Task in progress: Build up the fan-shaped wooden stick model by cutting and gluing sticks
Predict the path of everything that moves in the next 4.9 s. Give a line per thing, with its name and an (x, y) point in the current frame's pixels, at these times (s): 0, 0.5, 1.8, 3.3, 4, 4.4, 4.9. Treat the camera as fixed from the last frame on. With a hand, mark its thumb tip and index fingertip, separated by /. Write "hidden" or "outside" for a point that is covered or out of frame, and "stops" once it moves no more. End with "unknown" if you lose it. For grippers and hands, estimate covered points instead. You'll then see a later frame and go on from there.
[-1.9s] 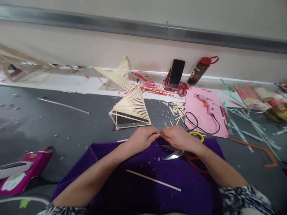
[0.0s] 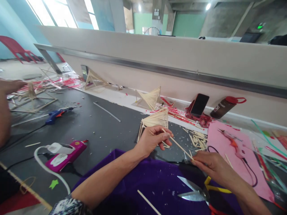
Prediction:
thin wooden stick: (178, 145) (178, 152) (188, 147) (157, 130) (154, 131) stops
left hand: (171, 134)/(171, 135) (173, 137)/(176, 138) (143, 122)/(145, 120) (145, 130)/(147, 122) stops
right hand: (193, 161)/(197, 169) (188, 168)/(183, 165) (194, 156)/(191, 159) (170, 142)/(167, 141) (165, 140)/(160, 139) stops

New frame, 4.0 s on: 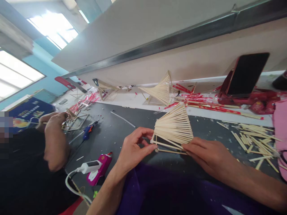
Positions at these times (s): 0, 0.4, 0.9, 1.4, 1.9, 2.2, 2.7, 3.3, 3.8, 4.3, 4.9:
thin wooden stick: (170, 142) (169, 141) (169, 141) (170, 140) (170, 141) (170, 141) (172, 140) (176, 139) stops
right hand: (190, 153)/(183, 150) (188, 151)/(180, 149) (189, 149)/(180, 148) (188, 150)/(181, 149) (188, 149)/(179, 148) (188, 149)/(179, 148) (187, 147)/(185, 150) (207, 146)/(206, 148) (200, 149)/(200, 150) (199, 150)/(201, 151) (199, 149)/(198, 150)

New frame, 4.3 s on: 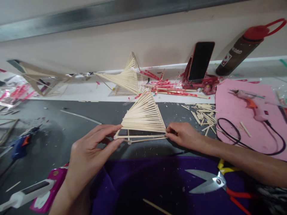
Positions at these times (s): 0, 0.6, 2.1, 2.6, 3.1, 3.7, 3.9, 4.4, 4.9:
short wooden stick: hidden hidden hidden (88, 131) (135, 138) (136, 140) (140, 135) (135, 135) (135, 134)
left hand: (122, 140)/(123, 128) (122, 141)/(123, 130) (125, 140)/(128, 140) (58, 140)/(62, 136) unknown
right hand: (168, 135)/(170, 135) (168, 134)/(168, 135) (177, 147)/(178, 147) (175, 141)/(176, 142) (176, 133)/(170, 132) (153, 142)/(151, 144) (154, 137)/(152, 139) (146, 137)/(143, 139) (145, 137)/(141, 138)

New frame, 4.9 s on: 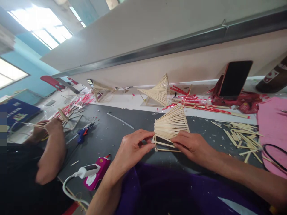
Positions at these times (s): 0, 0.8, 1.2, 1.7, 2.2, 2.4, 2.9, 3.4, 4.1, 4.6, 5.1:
right hand: (175, 145)/(171, 145) (174, 144)/(172, 146) (173, 142)/(173, 145) (173, 141)/(174, 142) (176, 137)/(175, 139) (175, 138)/(175, 139) (175, 140)/(176, 141) (174, 141)/(175, 142) (178, 140)/(177, 140) (176, 142)/(176, 144) (177, 140)/(174, 142)

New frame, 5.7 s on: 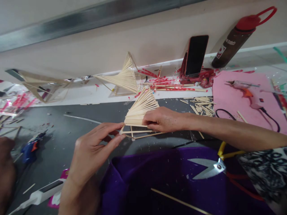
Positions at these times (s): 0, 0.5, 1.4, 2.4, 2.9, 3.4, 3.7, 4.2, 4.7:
short wooden stick: (140, 125) (141, 128) (141, 128) (141, 129) (140, 129) (138, 129) (140, 128) (181, 149) (196, 157)
left hand: (124, 138)/(125, 126) (125, 138)/(125, 126) (125, 138)/(125, 127) (125, 138)/(125, 127) (123, 138)/(126, 127) (122, 138)/(125, 128) (123, 138)/(126, 128) (119, 142)/(118, 130) (123, 169)/(126, 150)
right hand: (149, 126)/(146, 128) (150, 127)/(148, 130) (149, 127)/(148, 130) (149, 129)/(147, 131) (149, 129)/(149, 132) (147, 130)/(146, 133) (149, 129)/(148, 131) (189, 149)/(185, 150) (204, 156)/(204, 155)

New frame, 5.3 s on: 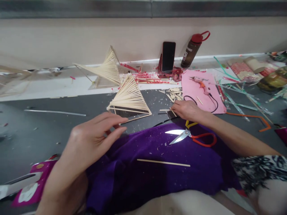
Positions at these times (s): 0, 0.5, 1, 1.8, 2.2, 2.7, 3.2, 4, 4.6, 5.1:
short wooden stick: (170, 110) (174, 109) (170, 107) (146, 75) hidden hidden hidden hidden hidden hidden
long wooden stick: (164, 162) (168, 162) (164, 159) (153, 132) (142, 143) (138, 104) (134, 108) stops
left hand: (126, 130)/(129, 124) (162, 169)/(162, 167) (161, 161)/(160, 160) (154, 133)/(157, 132) (152, 133)/(156, 134) (96, 110)/(98, 104) (106, 112)/(109, 106) stops
right hand: (175, 110)/(175, 110) (182, 141)/(180, 141) (176, 108)/(173, 108) (152, 75)/(150, 73) (164, 124)/(155, 124) (158, 104)/(152, 104) (147, 107)/(144, 111) (145, 109)/(142, 112) stops

